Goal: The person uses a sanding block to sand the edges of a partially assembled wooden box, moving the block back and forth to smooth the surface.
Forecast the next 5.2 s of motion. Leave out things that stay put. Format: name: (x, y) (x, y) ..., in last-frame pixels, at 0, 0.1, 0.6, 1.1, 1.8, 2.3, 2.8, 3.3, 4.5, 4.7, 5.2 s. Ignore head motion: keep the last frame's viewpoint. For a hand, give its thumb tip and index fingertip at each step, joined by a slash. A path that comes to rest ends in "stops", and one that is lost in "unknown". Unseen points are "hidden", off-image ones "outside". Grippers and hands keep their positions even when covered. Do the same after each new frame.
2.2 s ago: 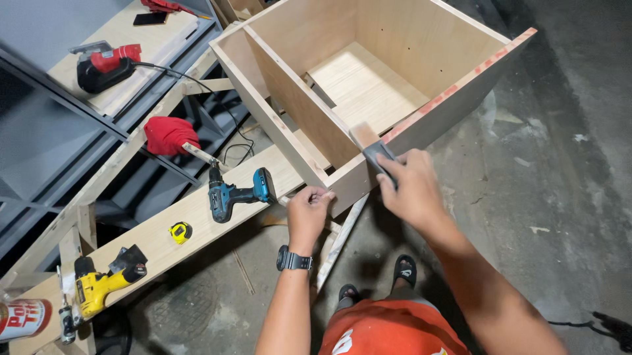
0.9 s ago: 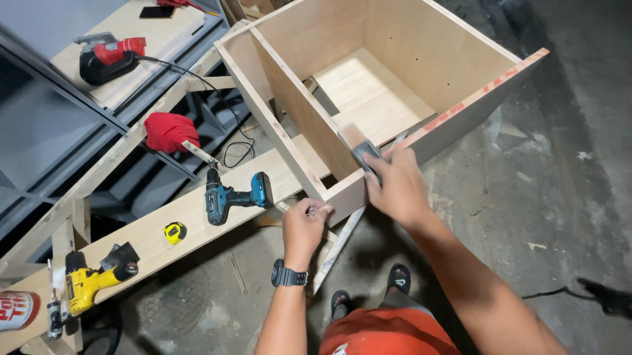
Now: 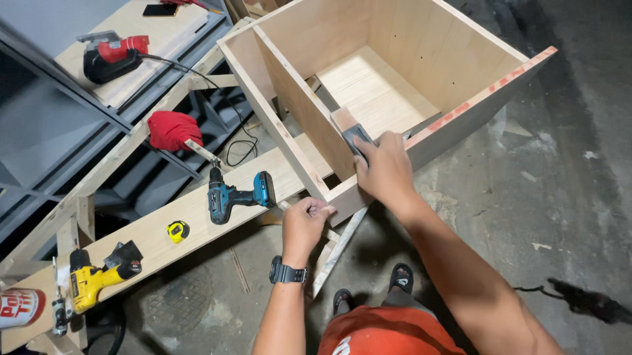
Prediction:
wooden sanding block with dark sandpaper: (355, 137) (362, 157) (357, 138) (359, 139) (360, 136) (356, 169) (347, 167) (328, 172) (413, 114) (481, 67) (535, 54)
left hand: (332, 209)/(327, 208) (332, 209)/(327, 208) (330, 208)/(326, 208) (331, 209)/(326, 209) (331, 208)/(326, 207) (330, 207)/(325, 206) (331, 206)/(325, 206) (329, 205)/(325, 203) (380, 213)/(376, 220) (403, 188)/(399, 197) (489, 105)/(484, 105)
right hand: (360, 162)/(357, 144) (366, 184)/(362, 162) (359, 161)/(358, 147) (362, 163)/(359, 146) (362, 159)/(361, 142) (360, 196)/(356, 176) (352, 194)/(349, 176) (334, 198)/(329, 179) (419, 139)/(406, 120) (476, 88)/(474, 78) (525, 79)/(531, 63)

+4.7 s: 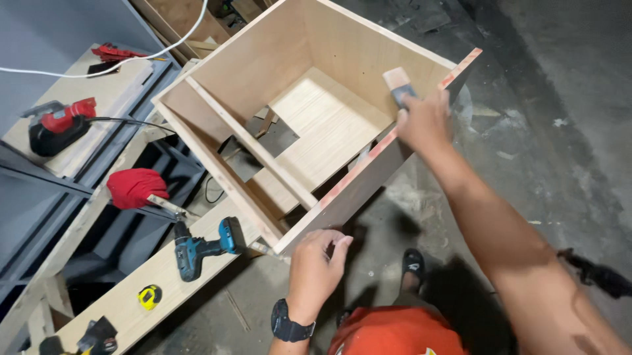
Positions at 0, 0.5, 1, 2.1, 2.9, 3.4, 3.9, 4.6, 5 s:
wooden sanding block with dark sandpaper: (403, 94) (450, 72) (456, 54) (431, 50) (430, 44) (448, 55) (446, 65) (431, 60) (426, 54)
left hand: (347, 239)/(345, 248) (412, 137)/(408, 137) (436, 112)/(423, 113) (433, 112)/(422, 112) (429, 112)/(419, 119) (429, 114)/(419, 118) (436, 113)/(423, 115) (434, 121)/(417, 98) (431, 121)/(415, 98)
right hand: (404, 114)/(400, 104) (447, 97)/(449, 81) (454, 80)/(456, 63) (437, 74)/(432, 59) (440, 66)/(433, 52) (459, 74)/(456, 64) (463, 83)/(454, 72) (447, 77)/(435, 64) (443, 70)/(430, 59)

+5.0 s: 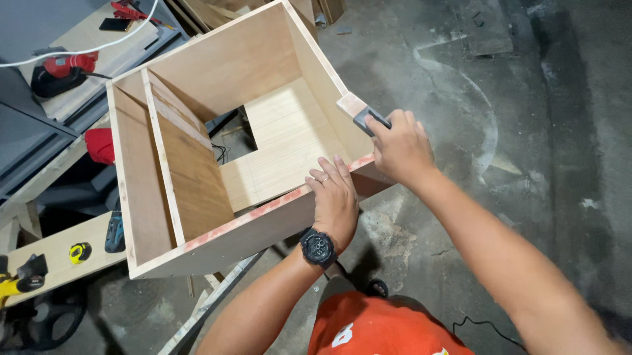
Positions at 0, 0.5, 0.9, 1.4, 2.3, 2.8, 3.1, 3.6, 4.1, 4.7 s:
wooden sanding block with dark sandpaper: (364, 116) (367, 119) (365, 112) (363, 111) (370, 113) (374, 118) (372, 113) (371, 112) (379, 121) (380, 139)
left hand: (346, 189)/(335, 159) (348, 185)/(336, 166) (346, 181)/(337, 169) (346, 179)/(338, 171) (345, 178)/(337, 170) (346, 176)/(338, 171) stops
right hand: (379, 139)/(368, 123) (382, 142)/(371, 123) (381, 136)/(371, 117) (384, 137)/(370, 115) (385, 139)/(376, 118) (391, 146)/(381, 125) (387, 141)/(377, 120) (386, 139)/(376, 117) (400, 148)/(386, 129) (400, 162)/(388, 147)

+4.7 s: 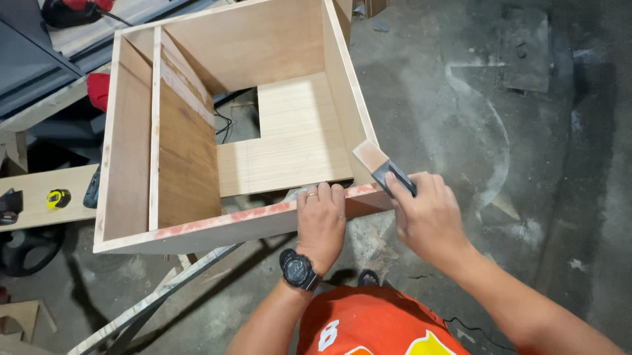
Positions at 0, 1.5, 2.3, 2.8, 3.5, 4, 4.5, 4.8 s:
wooden sanding block with dark sandpaper: (384, 172) (372, 138) (391, 165) (365, 128) (384, 140) (383, 160) (392, 164) (382, 141)
left hand: (338, 198)/(335, 196) (331, 201)/(338, 200) (327, 208)/(334, 196) outside outside (540, 224)/(556, 216) outside (531, 350)/(555, 354)
right hand: (398, 201)/(390, 182) (385, 164)/(377, 142) (409, 195)/(395, 166) (371, 169)/(371, 134) (395, 165)/(385, 147) (394, 186)/(386, 164) (402, 194)/(395, 170) (394, 171)/(387, 151)

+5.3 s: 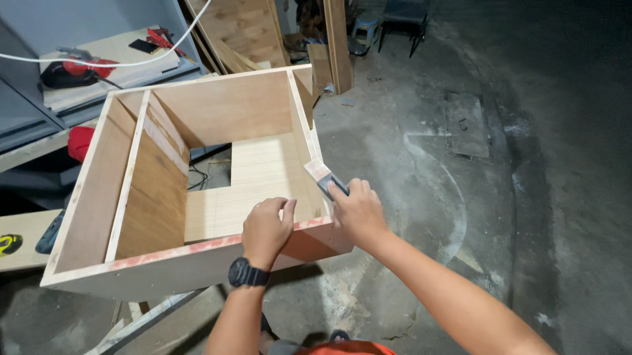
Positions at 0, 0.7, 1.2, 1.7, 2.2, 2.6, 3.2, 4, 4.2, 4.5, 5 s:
wooden sanding block with dark sandpaper: (329, 182) (340, 203) (340, 203) (334, 196) (319, 188) (320, 191) (313, 183) (318, 182) (330, 204) (324, 181) (326, 190)
left hand: (293, 202)/(288, 206) (297, 213)/(286, 228) (296, 215)/(288, 227) (293, 215)/(288, 225) stops
right hand: (340, 207)/(332, 190) (349, 228)/(344, 208) (351, 226)/(344, 205) (345, 219)/(336, 201) (332, 214)/(326, 199) (330, 216)/(323, 199) (324, 210)/(317, 192) (328, 210)/(323, 192) (340, 229)/(333, 209) (333, 209)/(327, 189) (336, 218)/(331, 198)

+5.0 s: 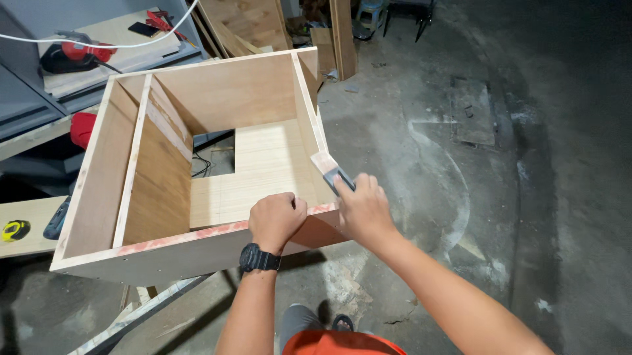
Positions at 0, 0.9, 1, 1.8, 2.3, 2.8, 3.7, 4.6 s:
wooden sanding block with dark sandpaper: (334, 177) (338, 179) (343, 190) (345, 188) (342, 192) (335, 176) (332, 168) (335, 180)
right hand: (344, 204)/(339, 185) (346, 207)/(341, 186) (351, 217)/(346, 196) (354, 213)/(348, 192) (353, 217)/(346, 198) (346, 202)/(339, 183) (344, 193)/(337, 177) (347, 206)/(341, 191)

